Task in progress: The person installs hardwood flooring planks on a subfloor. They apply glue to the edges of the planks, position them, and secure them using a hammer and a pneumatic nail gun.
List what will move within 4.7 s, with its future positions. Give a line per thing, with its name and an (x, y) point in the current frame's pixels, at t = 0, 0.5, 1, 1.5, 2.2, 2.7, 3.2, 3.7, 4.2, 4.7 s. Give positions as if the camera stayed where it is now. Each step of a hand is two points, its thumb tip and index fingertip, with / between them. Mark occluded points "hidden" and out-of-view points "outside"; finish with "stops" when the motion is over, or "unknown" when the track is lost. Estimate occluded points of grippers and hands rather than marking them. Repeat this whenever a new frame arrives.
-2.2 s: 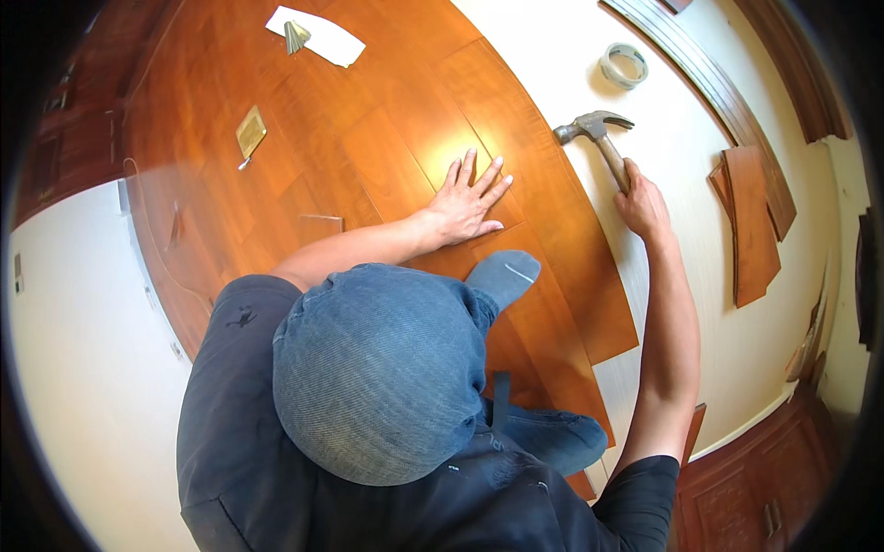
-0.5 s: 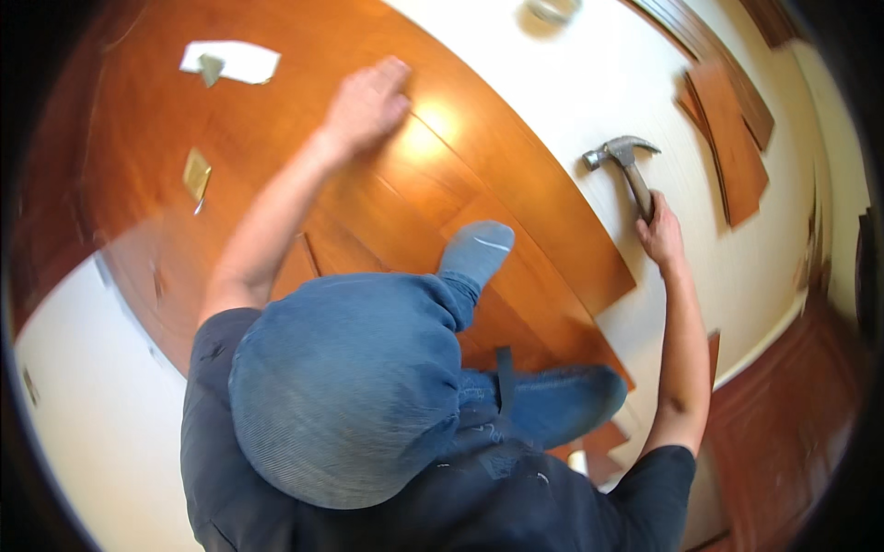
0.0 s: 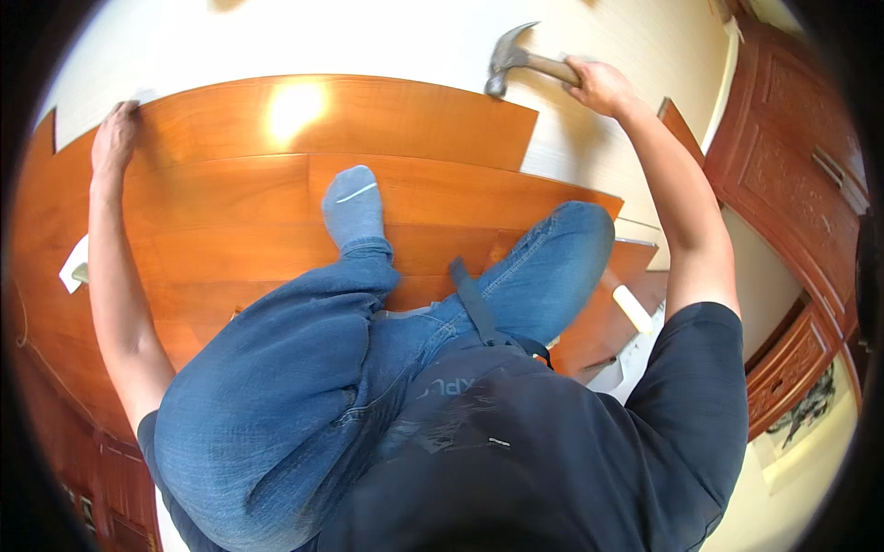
claw hammer with wooden handle: (536, 62) (533, 66) (529, 66) (519, 61) (581, 186) (575, 190) (526, 33) stops
silver pneumatic nail gun: hidden hidden hidden hidden hidden hidden hidden (552, 355) (532, 338) (548, 333)
left hand: (129, 113)/(133, 103) (120, 116)/(129, 104) (126, 113)/(129, 105) (253, 100)/(269, 71) (278, 81)/(278, 74) (275, 90)/(277, 75) (292, 173)/(268, 136) (272, 209)/(258, 176) (368, 196)/(385, 199) (388, 210)/(364, 219)
right hand: (571, 81)/(570, 66) (563, 89)/(559, 68) (558, 89)/(555, 62) (551, 78)/(547, 50) (568, 191)/(574, 195) (564, 196)/(569, 195) (536, 56)/(544, 41) (634, 222)/(634, 213) (514, 336)/(530, 340) (531, 336)/(545, 333)

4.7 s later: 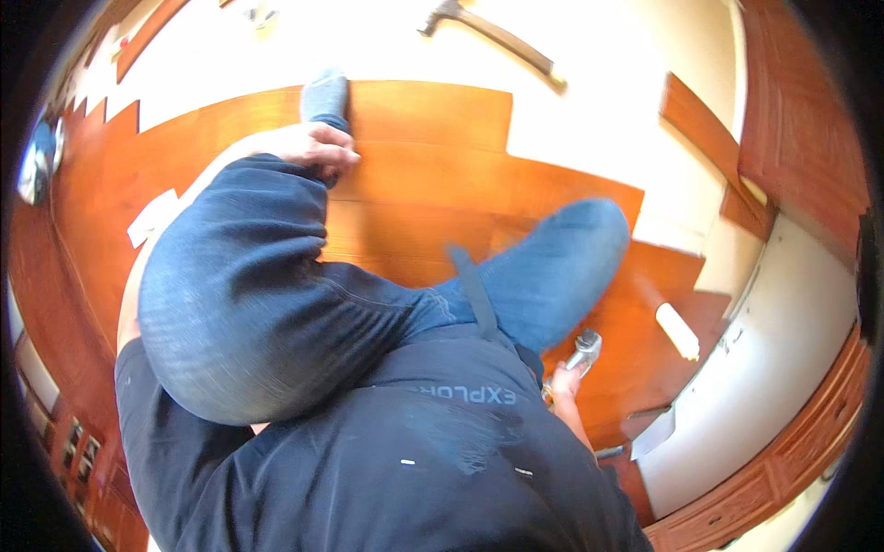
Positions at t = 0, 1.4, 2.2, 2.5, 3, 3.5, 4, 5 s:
silver pneumatic nail gun: (581, 357) (166, 36) (156, 66) (167, 66) (186, 62) (227, 48) (267, 36) (370, 8)
left hand: (360, 163)/(346, 173) (246, 112)/(254, 96) (226, 87)/(224, 85) (226, 88)/(225, 82) (232, 88)/(231, 82) (225, 92)/(228, 87) (252, 82)/(252, 80) (274, 82)/(275, 80)
right hand: (565, 362)/(583, 362) (365, 7)/(367, 24) (205, 59)/(228, 66) (214, 58)/(236, 69) (218, 64)/(234, 75) (248, 59)/(267, 68) (287, 54)/(304, 62) (434, 44)/(439, 58)

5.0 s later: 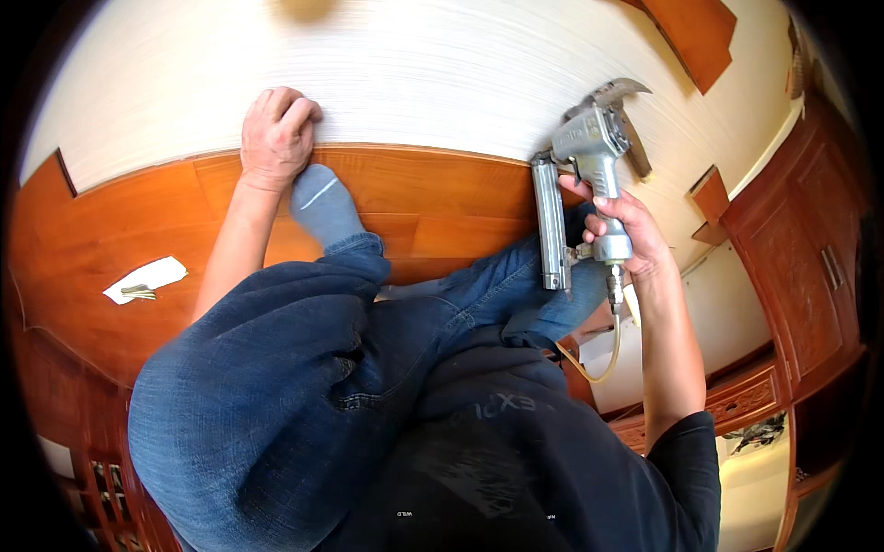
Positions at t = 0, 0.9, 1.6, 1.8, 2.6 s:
silver pneumatic nail gun: (588, 186) (631, 271) (617, 192) (616, 187) (647, 207)
left hand: (304, 113)/(311, 116) (323, 70)/(322, 53) (354, 130)/(369, 127) (354, 131)/(372, 130) (349, 132)/(368, 134)
right hand: (599, 200)/(578, 178) (623, 286)/(617, 274) (626, 236)/(610, 190) (622, 223)/(604, 184) (648, 237)/(636, 208)

